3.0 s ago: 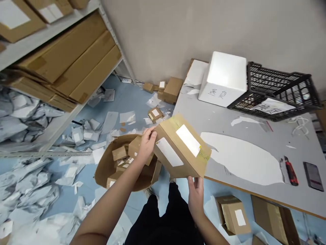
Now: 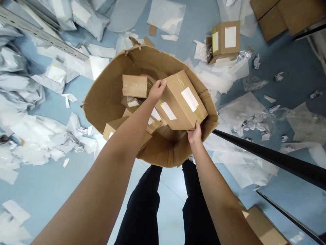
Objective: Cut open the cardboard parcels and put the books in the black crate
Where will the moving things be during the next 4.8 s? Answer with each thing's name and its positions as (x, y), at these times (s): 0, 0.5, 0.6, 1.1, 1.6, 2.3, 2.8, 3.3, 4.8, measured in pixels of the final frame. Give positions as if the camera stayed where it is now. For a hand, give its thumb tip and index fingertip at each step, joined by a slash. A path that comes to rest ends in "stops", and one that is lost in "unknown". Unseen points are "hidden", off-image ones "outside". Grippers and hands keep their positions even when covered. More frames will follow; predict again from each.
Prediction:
large cardboard parcel with white labels: (182, 102) (182, 110) (177, 118) hidden hidden hidden hidden hidden hidden
small oblong taped cardboard parcel: (120, 132) (120, 132) (120, 132) (120, 132) (120, 132) (120, 132) (120, 132) (120, 132) (118, 141)
left hand: (164, 82)/(162, 81) (137, 95)/(138, 87) (118, 104)/(119, 91) unknown
right hand: (198, 122)/(196, 119) (204, 143)/(204, 135) (210, 156)/(209, 143) unknown

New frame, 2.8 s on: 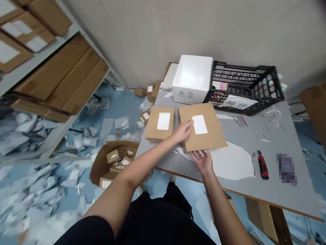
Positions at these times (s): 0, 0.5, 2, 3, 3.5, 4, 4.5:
large cardboard parcel with white labels: (202, 127) (199, 128) hidden (195, 127) stops
small oblong taped cardboard parcel: (107, 182) (107, 182) (105, 185) (114, 191) (150, 182) (194, 196) (246, 181)
left hand: (190, 129)/(193, 122) (119, 197)/(122, 188) (98, 185)/(98, 184) (95, 200)/(95, 190) (129, 189)/(130, 174) (178, 190)/(186, 181) (245, 168)/(255, 162)
right hand: (208, 149)/(202, 150) (189, 146)/(185, 149) (108, 185)/(112, 184) (128, 191)/(132, 181) (168, 189)/(173, 179) (216, 222)/(210, 206) (267, 201)/(254, 192)

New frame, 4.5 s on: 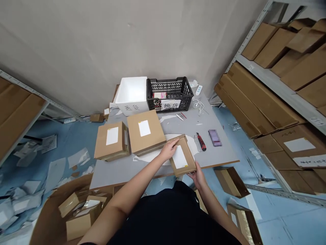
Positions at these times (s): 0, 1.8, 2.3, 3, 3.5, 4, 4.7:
small oblong taped cardboard parcel: (182, 156) (189, 135) (193, 137) (191, 139) (188, 135) stops
left hand: (176, 146)/(180, 140) (179, 144)/(174, 138) (182, 146)/(178, 143) (178, 143)/(176, 142) (178, 148)/(173, 144) (173, 142)/(174, 145) (178, 149)/(174, 144)
right hand: (196, 163)/(192, 162) (196, 137)/(196, 135) (201, 136)/(199, 135) (197, 140)/(196, 137) (199, 139)/(197, 138) (202, 138)/(199, 137) (197, 141)/(196, 135)

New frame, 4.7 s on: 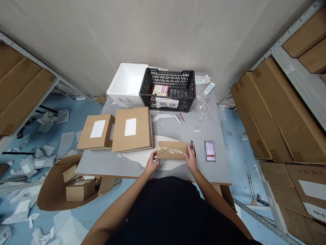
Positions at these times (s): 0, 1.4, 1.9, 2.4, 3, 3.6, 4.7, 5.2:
small oblong taped cardboard parcel: (172, 150) (175, 157) (169, 154) (171, 157) (175, 151) (176, 150) (171, 154) (171, 153)
right hand: (185, 154)/(187, 146) (191, 155)/(191, 149) (181, 161)/(181, 155) (187, 164)/(180, 156) (189, 159)/(187, 153) (183, 156)/(184, 148) (191, 154)/(193, 152) (190, 156)/(191, 147)

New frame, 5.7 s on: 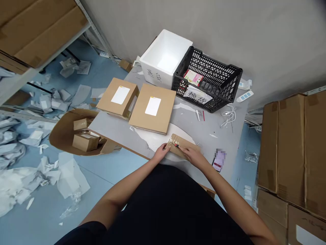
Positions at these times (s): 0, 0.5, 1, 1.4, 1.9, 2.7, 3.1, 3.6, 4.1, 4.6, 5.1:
red and black utility knife: (179, 146) (177, 144) (180, 144) (184, 147) (200, 154) (219, 165) (231, 172) (236, 171) (235, 171) (231, 171) (228, 172)
left hand: (170, 147)/(170, 144) (170, 146)/(170, 143) (170, 146)/(170, 144) (170, 146)/(170, 144) (170, 146)/(170, 146) (171, 146)/(170, 145) (177, 154)/(177, 141) (179, 157)/(188, 144) stops
right hand: (186, 155)/(179, 147) (188, 153)/(177, 146) (189, 153)/(178, 145) (192, 155)/(181, 146) (210, 163)/(196, 155) (223, 175)/(209, 164) (211, 175)/(213, 166) (206, 169)/(207, 160) (204, 170)/(206, 162) (204, 172)/(206, 163) (201, 174)/(204, 164)

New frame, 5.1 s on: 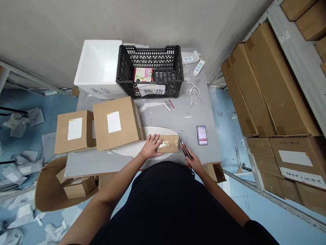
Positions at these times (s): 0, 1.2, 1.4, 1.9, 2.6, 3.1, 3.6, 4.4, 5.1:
red and black utility knife: (186, 151) (186, 151) (186, 152) (186, 156) (185, 159) (193, 148) (188, 145) (190, 140) (186, 136)
right hand: (186, 158)/(187, 147) (185, 157)/(186, 147) (186, 159)/(186, 149) (187, 163)/(186, 152) (186, 167)/(185, 156) (191, 156)/(194, 147) (186, 147)/(186, 146) (185, 143)/(189, 140) (184, 142)/(187, 133)

